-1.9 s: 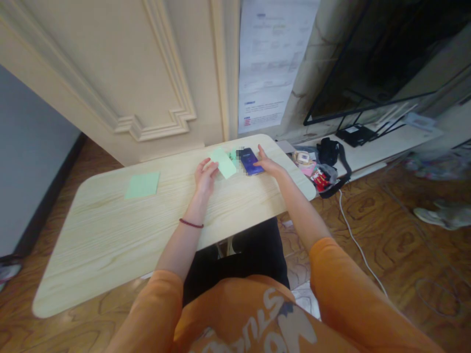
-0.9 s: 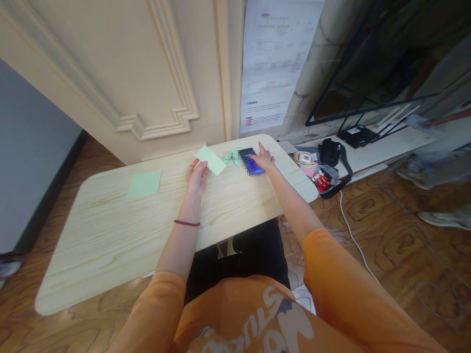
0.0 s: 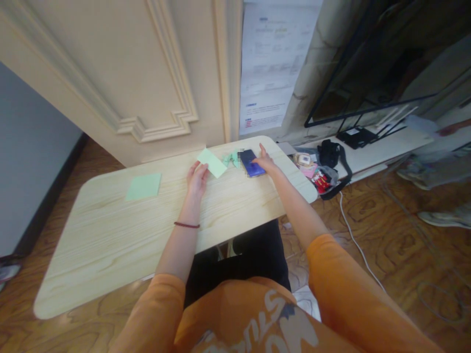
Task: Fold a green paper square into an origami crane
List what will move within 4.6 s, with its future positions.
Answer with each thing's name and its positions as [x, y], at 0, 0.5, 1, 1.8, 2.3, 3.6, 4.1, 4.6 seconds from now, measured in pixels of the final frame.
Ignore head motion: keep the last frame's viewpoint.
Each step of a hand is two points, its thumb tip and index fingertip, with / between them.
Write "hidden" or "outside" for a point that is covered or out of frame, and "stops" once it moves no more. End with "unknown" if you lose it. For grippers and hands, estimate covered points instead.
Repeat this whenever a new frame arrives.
green paper sheet with creases: [213, 163] [214, 163] [214, 164] [215, 163] [215, 164] [203, 173] [204, 174] [206, 175]
left hand: [207, 165]/[199, 162] [208, 165]/[201, 162] [209, 166]/[201, 162] [209, 166]/[202, 163] [210, 166]/[202, 162] [199, 172]/[190, 167] stops

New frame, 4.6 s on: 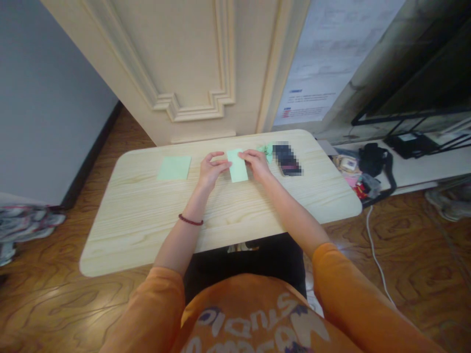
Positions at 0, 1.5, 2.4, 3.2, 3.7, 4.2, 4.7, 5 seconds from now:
green paper sheet with creases: [238, 166] [237, 170] [237, 172] [237, 172] [234, 167] [233, 159] stops
left hand: [233, 163]/[223, 155] [233, 158]/[224, 149] [235, 160]/[226, 151] [231, 157]/[223, 153] stops
right hand: [237, 154]/[241, 158] [235, 155]/[236, 156] [234, 157]/[236, 157] [234, 154]/[236, 157] [237, 149]/[242, 163] [230, 161]/[230, 163] [230, 163]/[230, 163] [233, 158]/[233, 162]

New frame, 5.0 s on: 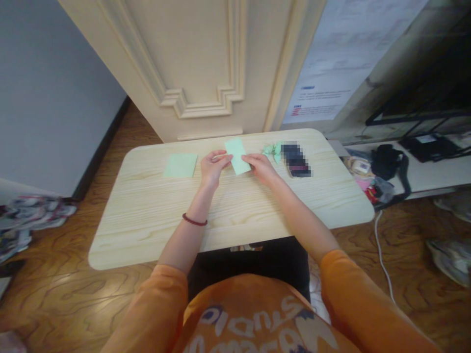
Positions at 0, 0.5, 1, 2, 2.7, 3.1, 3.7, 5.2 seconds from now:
green paper sheet with creases: [238, 157] [237, 168] [227, 163] [237, 165] [243, 158] [239, 155] [235, 152] [233, 158]
left hand: [234, 155]/[225, 153] [239, 159]/[231, 154] [226, 152]/[215, 148] [236, 159]/[232, 154] [220, 157]/[217, 150] [239, 159]/[230, 153] [233, 155]/[225, 152] [229, 158]/[225, 153]
right hand: [240, 157]/[240, 161] [240, 161]/[240, 166] [240, 163]/[239, 167] [242, 158]/[242, 158] [251, 151]/[252, 152] [249, 152]/[251, 153] [245, 156]/[249, 154] [242, 160]/[243, 146]

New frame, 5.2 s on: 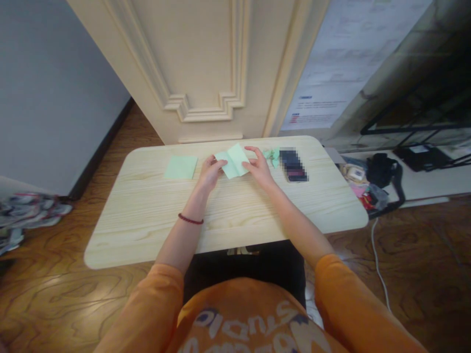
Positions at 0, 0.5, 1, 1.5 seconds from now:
right hand: [241, 164]/[243, 151] [242, 171]/[231, 169] [234, 176]/[233, 170] [239, 163]/[244, 160]

